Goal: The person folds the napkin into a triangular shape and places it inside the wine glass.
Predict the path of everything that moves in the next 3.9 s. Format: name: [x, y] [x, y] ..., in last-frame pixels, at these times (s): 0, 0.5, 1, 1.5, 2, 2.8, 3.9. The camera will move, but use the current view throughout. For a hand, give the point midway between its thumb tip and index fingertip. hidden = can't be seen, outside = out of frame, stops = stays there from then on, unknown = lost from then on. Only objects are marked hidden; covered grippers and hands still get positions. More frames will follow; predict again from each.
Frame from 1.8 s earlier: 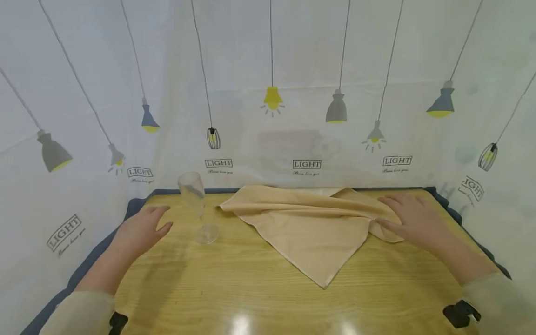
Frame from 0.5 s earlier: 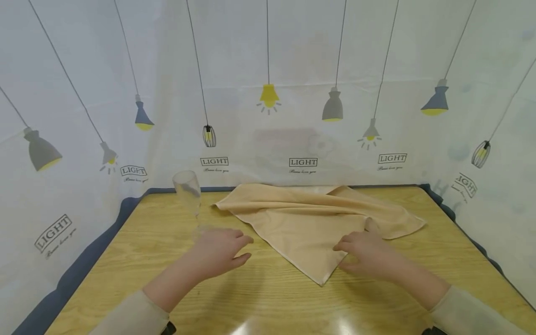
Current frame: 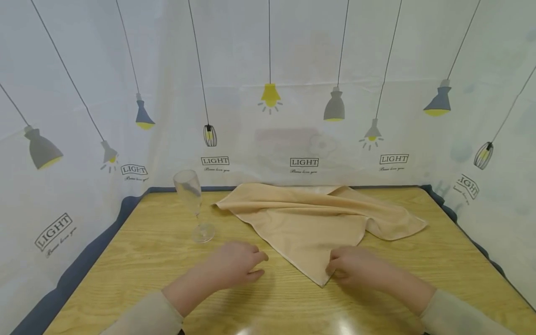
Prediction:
left hand: [265, 261] [274, 270] [276, 272] [282, 264] [281, 268] [269, 264] [251, 260]
right hand: [331, 271] [334, 273] [335, 277] [330, 272] [323, 266] [336, 247] [353, 228]

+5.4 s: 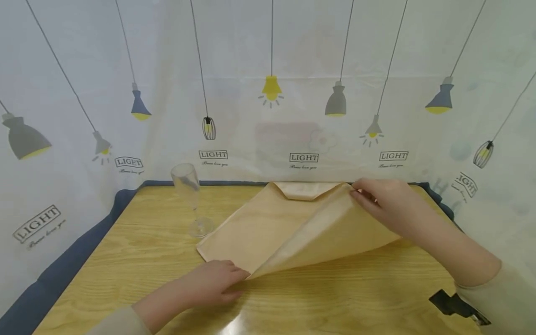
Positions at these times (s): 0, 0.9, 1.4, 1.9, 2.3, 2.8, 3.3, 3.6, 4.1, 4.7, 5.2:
peach cloth napkin: [303, 228] [304, 234] [304, 234] [304, 234] [304, 235] [305, 234] [304, 233] [304, 233] [304, 234] [304, 239] [305, 246]
left hand: [247, 280] [233, 281] [233, 281] [232, 281] [232, 279] [229, 277] [223, 271] [221, 270] [219, 270] [212, 273] [206, 276]
right hand: [348, 195] [334, 186] [326, 188] [323, 198] [321, 200] [338, 206] [350, 233] [360, 240] [371, 250] [373, 260] [373, 270]

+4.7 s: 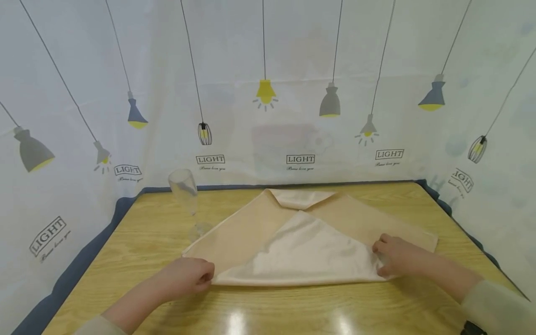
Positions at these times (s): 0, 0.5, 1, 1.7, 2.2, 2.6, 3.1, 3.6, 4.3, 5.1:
left hand: [211, 276] [205, 280] [204, 282] [205, 283] [206, 284] [207, 284] [206, 283] [217, 282] [225, 272] [224, 275]
right hand: [371, 259] [372, 269] [360, 262] [328, 240] [314, 224] [306, 215] [299, 197] [306, 205] [309, 217] [324, 229]

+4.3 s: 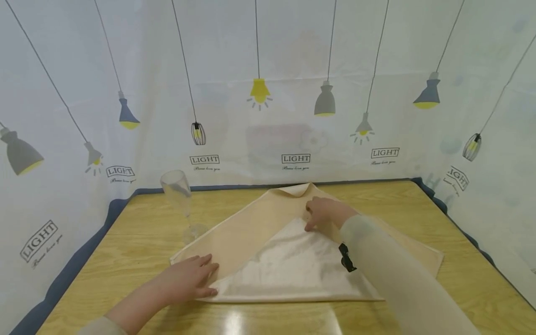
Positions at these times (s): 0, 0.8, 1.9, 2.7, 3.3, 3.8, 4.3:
left hand: [220, 274] [219, 277] [212, 272] [210, 264] [209, 268] [207, 273] [204, 279]
right hand: [305, 217] [320, 228] [317, 217] [315, 209] [318, 217] [319, 220] [319, 227]

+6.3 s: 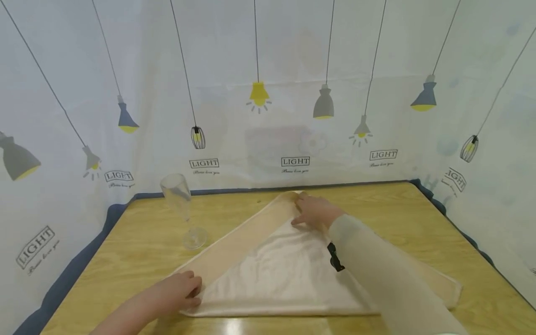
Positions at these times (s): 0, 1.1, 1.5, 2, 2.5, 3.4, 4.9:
left hand: [201, 293] [202, 293] [202, 293] [201, 293] [200, 294] [197, 296] [200, 276]
right hand: [293, 210] [305, 214] [320, 230] [338, 243] [354, 253] [375, 268] [368, 248]

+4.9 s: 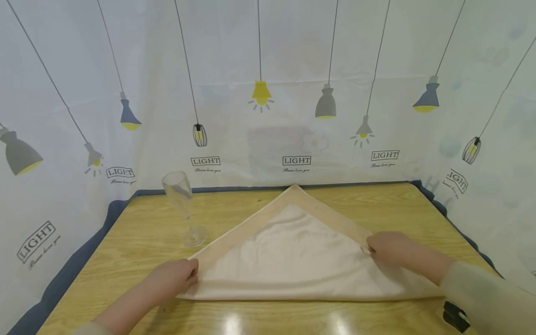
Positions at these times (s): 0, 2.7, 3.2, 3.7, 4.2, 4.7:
left hand: [200, 274] [195, 273] [182, 281] [180, 280] [182, 271] [184, 265]

